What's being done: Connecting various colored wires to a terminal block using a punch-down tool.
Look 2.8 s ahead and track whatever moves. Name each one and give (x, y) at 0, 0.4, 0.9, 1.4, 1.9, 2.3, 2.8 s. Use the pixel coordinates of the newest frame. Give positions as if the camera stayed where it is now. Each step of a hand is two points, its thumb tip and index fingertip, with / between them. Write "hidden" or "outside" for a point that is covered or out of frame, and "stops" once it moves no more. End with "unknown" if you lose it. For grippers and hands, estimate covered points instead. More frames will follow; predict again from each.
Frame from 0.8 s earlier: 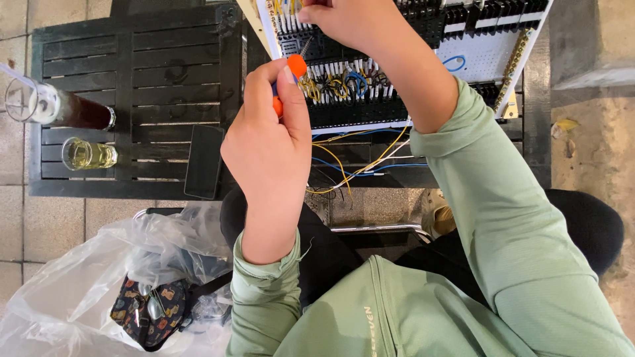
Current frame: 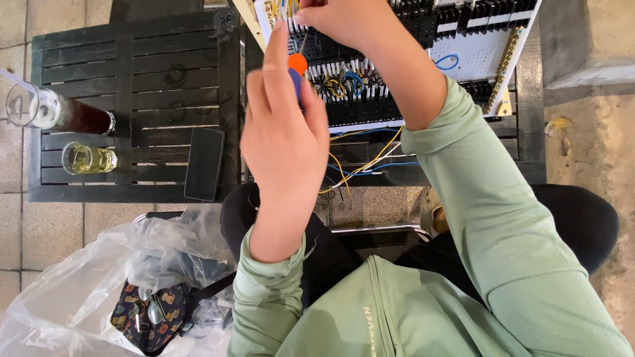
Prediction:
orange and blue screwdriver: (296, 72) (301, 68) (297, 68) (297, 70) (296, 72) (296, 74) (281, 72)
yellow wire with white end sleeve: (293, 8) (292, 4) (293, 1) (292, 3) (293, 4) outside outside
left hand: (295, 85)/(282, 35) (287, 98)/(287, 36) (317, 82)/(287, 44) (295, 88)/(307, 52) (299, 89)/(315, 55) (315, 74)/(289, 48) (294, 72)/(276, 58)
right hand: (299, 17)/(307, 15) (300, 18)/(310, 15) (298, 18)/(304, 14) (300, 18)/(304, 16) (299, 17)/(304, 16) outside (337, 12)/(335, 11)

